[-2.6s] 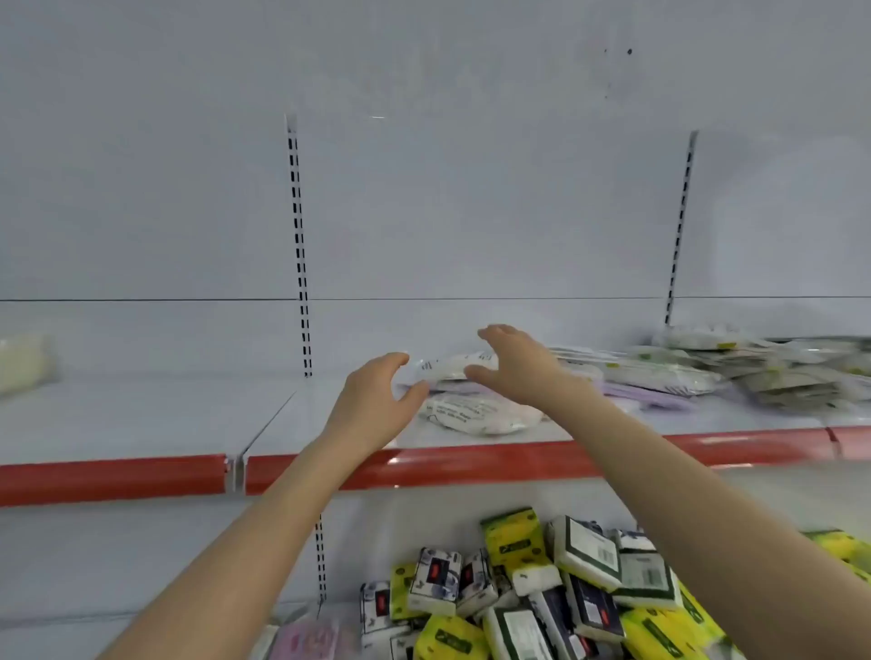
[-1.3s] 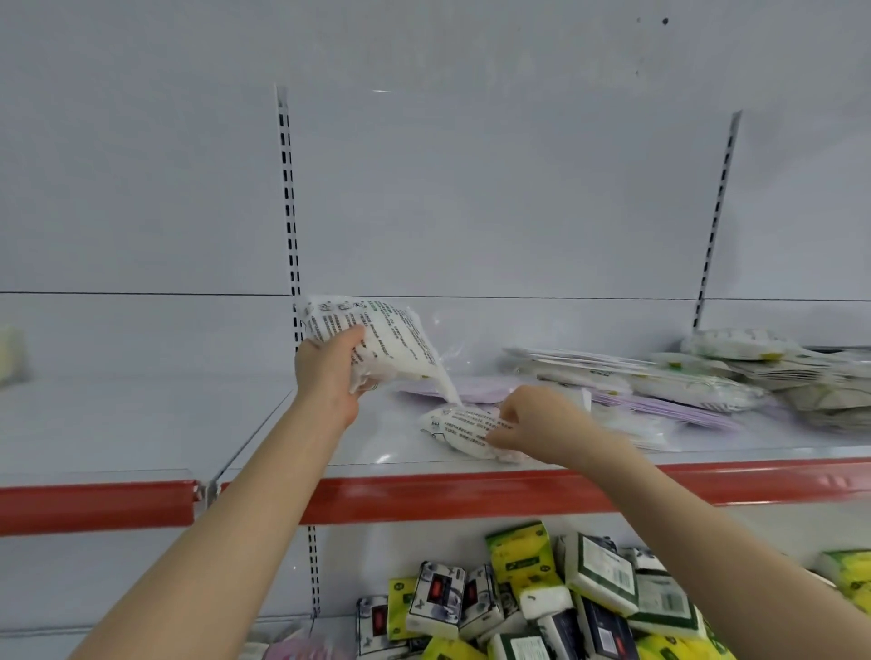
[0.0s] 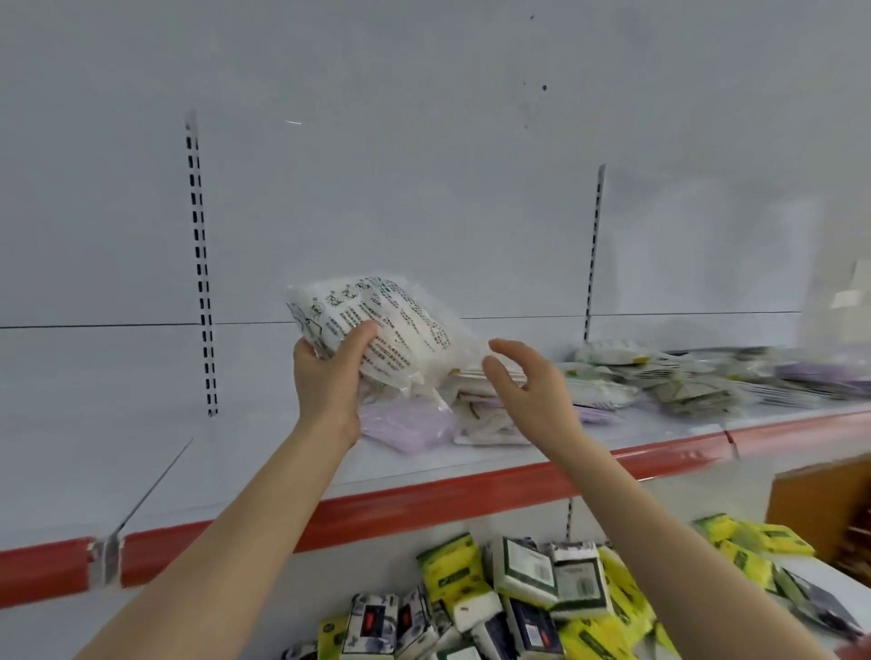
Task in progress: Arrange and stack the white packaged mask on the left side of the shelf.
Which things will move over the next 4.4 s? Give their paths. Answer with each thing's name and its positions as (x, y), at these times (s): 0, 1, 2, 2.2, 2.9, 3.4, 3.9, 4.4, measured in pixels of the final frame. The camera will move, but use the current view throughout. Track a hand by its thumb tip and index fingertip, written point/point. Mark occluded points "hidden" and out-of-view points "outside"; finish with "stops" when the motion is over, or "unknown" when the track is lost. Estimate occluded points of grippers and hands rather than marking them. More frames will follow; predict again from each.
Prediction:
bunch of white N95 mask packs: (385, 331) (490, 322) (481, 315) (473, 320) (449, 322) (269, 329) (64, 392) (47, 395)
left hand: (372, 327)/(345, 331) (519, 300)/(493, 302) (506, 297)/(473, 305) (500, 302)/(468, 310) (510, 305)/(450, 307) (273, 317)/(223, 312) outside outside
right hand: (486, 357)/(485, 338) (617, 322)/(618, 337) (565, 367)/(574, 368) (568, 358)/(587, 369) (542, 295)/(537, 285) (343, 291)/(318, 298) outside/(0, 325) outside

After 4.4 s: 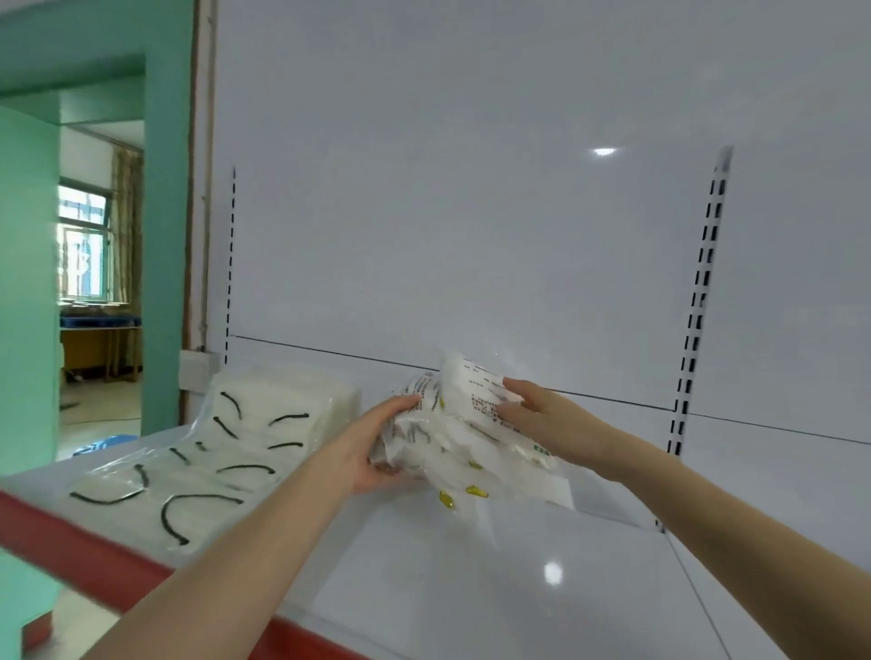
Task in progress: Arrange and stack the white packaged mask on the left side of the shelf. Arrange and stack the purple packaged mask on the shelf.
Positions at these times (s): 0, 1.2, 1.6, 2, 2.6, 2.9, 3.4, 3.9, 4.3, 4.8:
bunch of white N95 mask packs: (463, 433) (450, 462) (451, 465) (432, 437) (432, 437) hidden hidden hidden hidden hidden
left hand: (430, 406)/(428, 417) (355, 410)/(370, 419) (342, 383)/(341, 359) (413, 413)/(426, 382) outside outside outside outside outside outside
right hand: (495, 399)/(496, 375) (411, 401)/(445, 392) (418, 388)/(454, 377) (468, 411)/(497, 406) outside outside outside outside outside unknown

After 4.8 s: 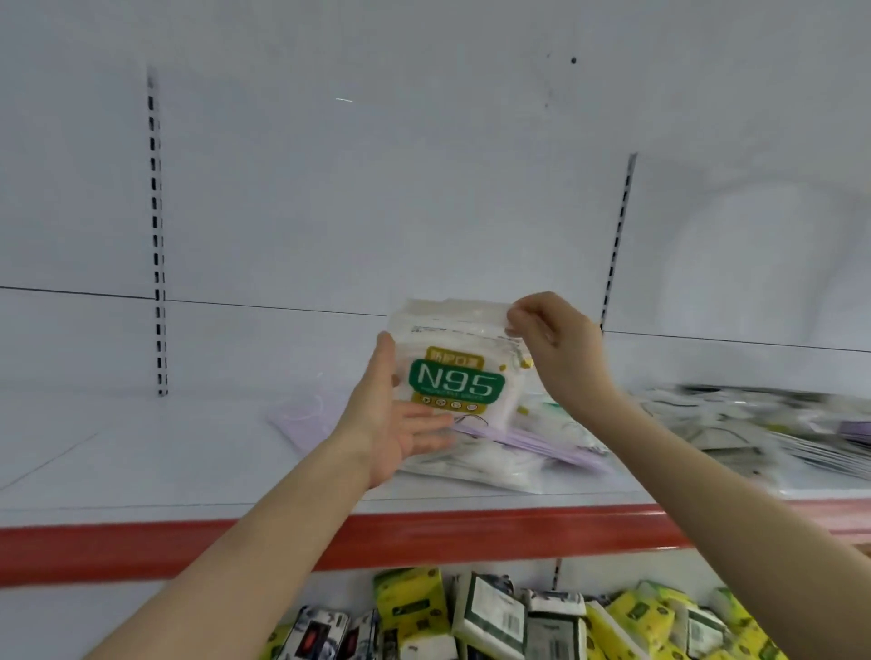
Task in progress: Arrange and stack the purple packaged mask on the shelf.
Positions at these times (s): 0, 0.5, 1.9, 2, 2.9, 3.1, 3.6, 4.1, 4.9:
bunch of white N95 mask packs: (456, 370) (434, 389) (498, 357) (508, 360) (545, 344) (539, 342) (534, 346) (560, 354) (312, 312)
left hand: (394, 332)/(416, 372) (382, 367)/(372, 361) (495, 337)/(507, 308) (505, 338)/(517, 308) (558, 327)/(538, 318) (554, 326)/(536, 317) (553, 329)/(535, 317) (576, 333)/(554, 321) (224, 284)/(242, 303)
right hand: (515, 310)/(508, 317) (502, 381)/(501, 375) (664, 322)/(659, 333) (668, 297)/(661, 305) (710, 350)/(707, 364) (692, 394)/(713, 400) (690, 369)/(687, 373) (736, 294)/(744, 283) (348, 316)/(362, 292)

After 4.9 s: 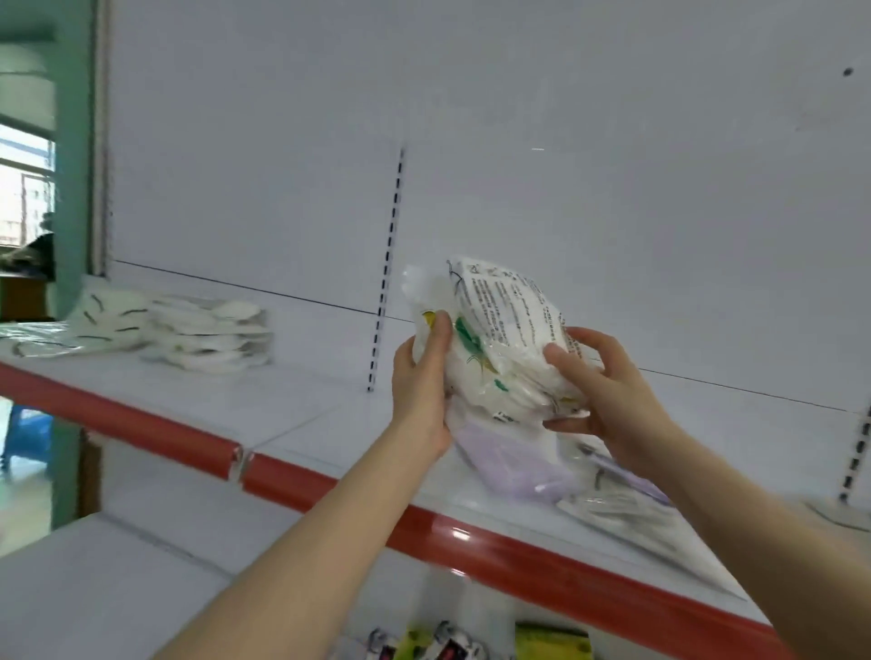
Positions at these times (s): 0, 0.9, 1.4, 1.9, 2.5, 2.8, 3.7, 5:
bunch of white N95 mask packs: (501, 340) (305, 352) (288, 369) (308, 363) (279, 346) stops
purple mask packs: (510, 456) (510, 456) (510, 456) (510, 456) (510, 456) (510, 456) (514, 459) (427, 379)
left hand: (447, 309)/(452, 325) (253, 321)/(260, 331) (216, 370)/(228, 316) (242, 366)/(260, 327) (242, 350)/(249, 345) (319, 378)/(339, 368) (483, 465)/(505, 475) (389, 361)/(387, 337)
right hand: (545, 348)/(558, 327) (278, 314)/(311, 327) (235, 372)/(291, 347) (250, 366)/(300, 340) (269, 358)/(321, 344) (361, 387)/(390, 385) (523, 461)/(554, 465) (517, 438)/(535, 452)

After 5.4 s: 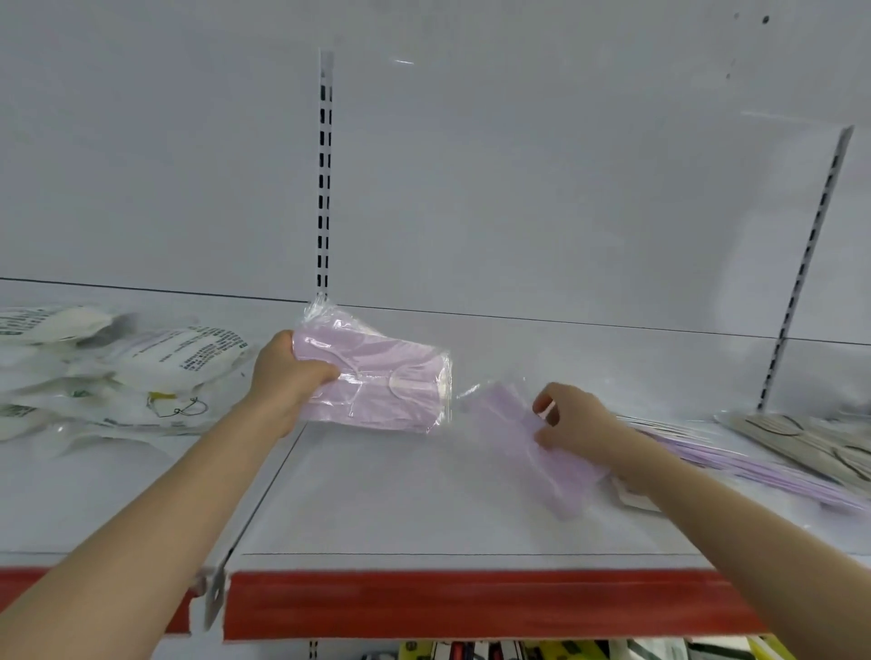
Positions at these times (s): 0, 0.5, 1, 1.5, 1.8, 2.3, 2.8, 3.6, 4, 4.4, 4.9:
purple mask packs: (374, 378) (403, 406) (432, 410) (432, 448) (407, 428) (81, 463) outside outside stops
purple mask pack: (755, 467) (755, 467) (755, 467) (755, 467) (755, 467) (755, 467) (755, 467) (755, 467) (755, 467) (755, 467) (655, 448)
left hand: (334, 369)/(320, 342) (372, 348)/(370, 384) (379, 423)/(369, 384) (373, 458)/(342, 433) (326, 437)/(304, 424) outside outside (358, 455)/(357, 452) (634, 443)/(620, 440) (738, 448)/(676, 443) (687, 472)/(652, 470)
right hand: (536, 431)/(532, 408) (445, 410)/(429, 377) (487, 395)/(496, 375) (497, 455)/(496, 442) (471, 439)/(468, 428) (204, 441)/(209, 455) (84, 490)/(112, 481) (371, 417)/(391, 409) (658, 396)/(662, 401) (770, 453)/(754, 431) (743, 462)/(725, 451)

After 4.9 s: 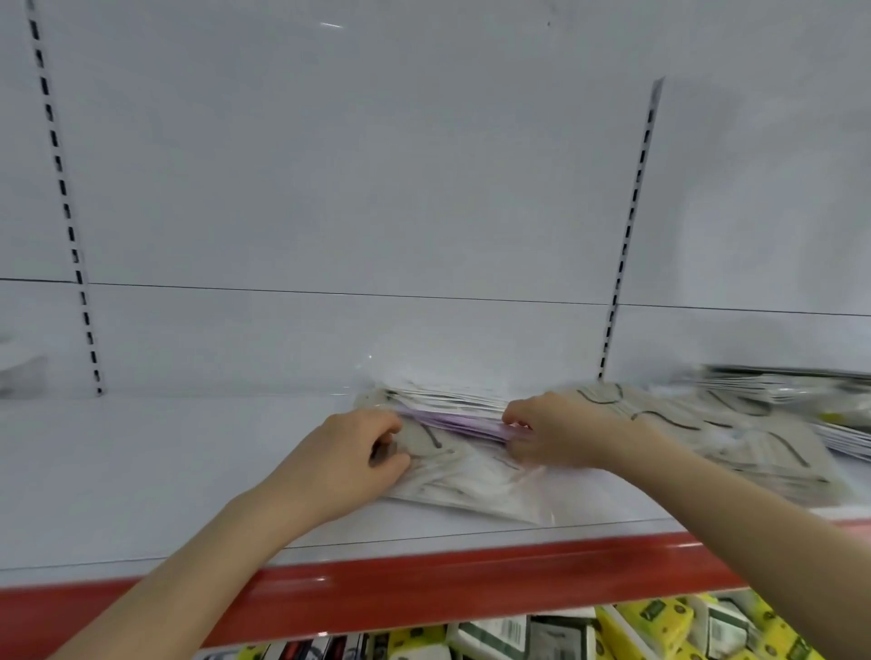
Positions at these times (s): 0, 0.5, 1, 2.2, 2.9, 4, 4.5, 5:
purple mask pack: (470, 423) (486, 396) (418, 362) (163, 435) (170, 449) outside outside outside
left hand: (412, 449)/(392, 449) (407, 435)/(407, 415) (297, 291)/(378, 343) outside (10, 457)/(26, 398) outside outside outside
right hand: (510, 435)/(507, 423) (541, 388)/(559, 393) (496, 384)/(479, 366) (202, 404)/(229, 399) (223, 426)/(253, 405) outside outside outside

